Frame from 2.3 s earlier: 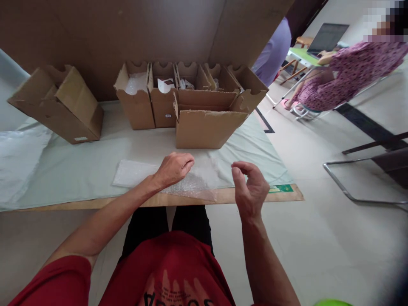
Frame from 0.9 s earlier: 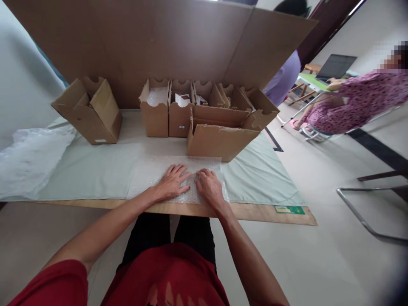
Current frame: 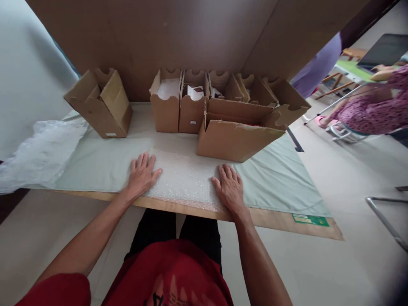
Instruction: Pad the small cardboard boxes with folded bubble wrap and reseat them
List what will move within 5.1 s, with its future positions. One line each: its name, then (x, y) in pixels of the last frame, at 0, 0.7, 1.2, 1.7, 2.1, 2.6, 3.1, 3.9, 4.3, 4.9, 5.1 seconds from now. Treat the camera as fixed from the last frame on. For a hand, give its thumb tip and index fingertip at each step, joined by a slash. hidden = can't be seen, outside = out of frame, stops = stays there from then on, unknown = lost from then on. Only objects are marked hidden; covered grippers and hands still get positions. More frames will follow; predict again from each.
larger clear bubble wrap sheet: (182, 178) (182, 179) (187, 181) (187, 182) (185, 184) (190, 192) (187, 188) (189, 184) stops
left hand: (159, 169)/(153, 157) (156, 176)/(152, 163) (171, 207)/(173, 190) (171, 206)/(173, 191) (167, 194)/(172, 195) (163, 200)/(162, 202) (145, 182)/(145, 181) (147, 177)/(145, 169) (148, 178)/(144, 167) (192, 208)/(195, 190) (185, 200)/(187, 186)
right hand: (214, 177)/(218, 167) (213, 186)/(217, 174) (207, 209)/(203, 201) (215, 210)/(203, 204) (215, 210)/(211, 205) (234, 211)/(232, 214) (237, 203)/(237, 197) (235, 197)/(243, 190) (234, 196)/(242, 189) (235, 194)/(242, 187) (234, 190)/(239, 185)

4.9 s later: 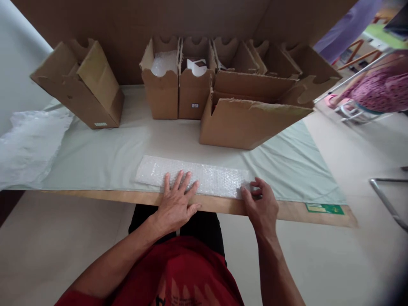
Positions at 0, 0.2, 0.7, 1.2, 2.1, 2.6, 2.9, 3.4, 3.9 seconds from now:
larger clear bubble wrap sheet: (193, 177) (192, 178) (192, 177) (184, 178) (171, 170) (168, 154) stops
left hand: (196, 203)/(199, 183) (188, 195)/(190, 179) (143, 175)/(137, 180) (150, 129)/(152, 126) (162, 192)/(170, 185) (161, 168)/(156, 153) (161, 170)/(162, 159) (157, 165)/(161, 159) (159, 164)/(162, 156)
right hand: (243, 185)/(251, 177) (242, 180)/(247, 175) (237, 179)/(242, 181) unknown

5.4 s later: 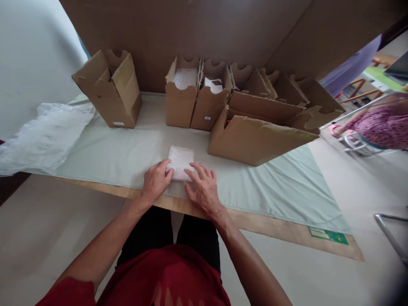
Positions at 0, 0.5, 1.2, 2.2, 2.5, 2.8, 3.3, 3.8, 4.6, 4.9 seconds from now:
larger clear bubble wrap sheet: (180, 163) (180, 172) (180, 171) (182, 187) (192, 196) (210, 198) (355, 108) (265, 101) (229, 128) (235, 125)
small cardboard box with red packets: (259, 130) (259, 130) (259, 130) (259, 130) (259, 130) (259, 130) (259, 130) (264, 136) stops
left hand: (170, 170)/(170, 161) (168, 180)/(172, 174) (169, 167)/(169, 161) (179, 185)/(175, 163) (192, 196)/(189, 165) (202, 203)/(210, 193) (231, 131)/(241, 114) (225, 142)/(239, 139) (223, 143)/(237, 139) (229, 135)/(236, 133)
right hand: (186, 180)/(183, 169) (187, 179)/(181, 176) (189, 170)/(189, 163) (193, 191)/(194, 180) (197, 192)/(198, 188) (216, 197)/(216, 193) (351, 119)/(348, 122) (269, 102)/(274, 106) (226, 130)/(227, 128) (254, 113)/(251, 120)

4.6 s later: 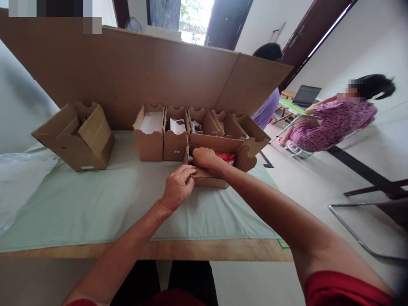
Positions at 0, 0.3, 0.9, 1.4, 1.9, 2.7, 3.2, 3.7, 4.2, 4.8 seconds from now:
larger clear bubble wrap sheet: (193, 160) (194, 161) (189, 169) (185, 176) (151, 186) (140, 193) (133, 197) hidden hidden hidden
small cardboard box with red packets: (220, 164) (219, 164) (214, 163) (210, 178) (191, 188) (187, 183) (171, 195) (95, 186) (103, 175) (111, 147)
right hand: (191, 162)/(193, 158) (206, 150)/(207, 154) (235, 177)/(240, 167) (236, 189)/(229, 178) (212, 202)/(211, 183) (221, 198)/(218, 180) (200, 203)/(197, 188) (130, 157)/(133, 145) (128, 156)/(131, 147) (137, 175)/(138, 167)

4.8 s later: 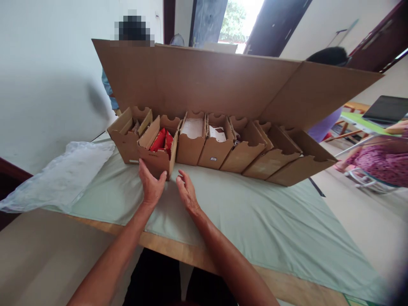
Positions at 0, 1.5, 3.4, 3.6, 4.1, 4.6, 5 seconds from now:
small cardboard box with red packets: (159, 148) (166, 136) stops
small cardboard box with mixed packets: (129, 133) (134, 134) (242, 192) (244, 179) (247, 176) stops
smaller clear bubble wrap sheet: hidden hidden hidden hidden (82, 171) (80, 167) (117, 195)
left hand: (164, 172)/(141, 158) (141, 137)/(138, 128) unknown
right hand: (177, 177)/(176, 169) (172, 188)/(170, 186) (249, 221)/(256, 212) (257, 205)/(264, 193) (251, 207)/(254, 198) (248, 206)/(250, 199) (249, 206)/(250, 198)

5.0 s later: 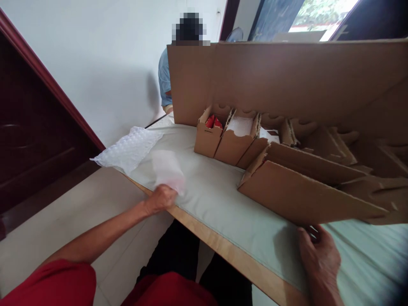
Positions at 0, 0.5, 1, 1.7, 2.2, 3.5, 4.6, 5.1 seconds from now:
smaller clear bubble wrap sheet: (167, 172) (219, 212) (216, 211) (253, 241) (251, 232) (239, 223) (239, 225) (245, 228)
left hand: (172, 194)/(171, 199) (209, 240)/(217, 245) (187, 224)/(197, 227) (209, 227)/(210, 232) (209, 212)/(207, 211) (200, 205)/(202, 196) (243, 255)/(246, 237) (229, 242)/(234, 227)
right hand: (299, 228)/(301, 220) (279, 257)/(275, 246) (239, 228)/(240, 215) outside/(286, 271) (278, 259)/(271, 260) (270, 247)/(283, 239) (277, 257)/(287, 246) (249, 242)/(245, 230)

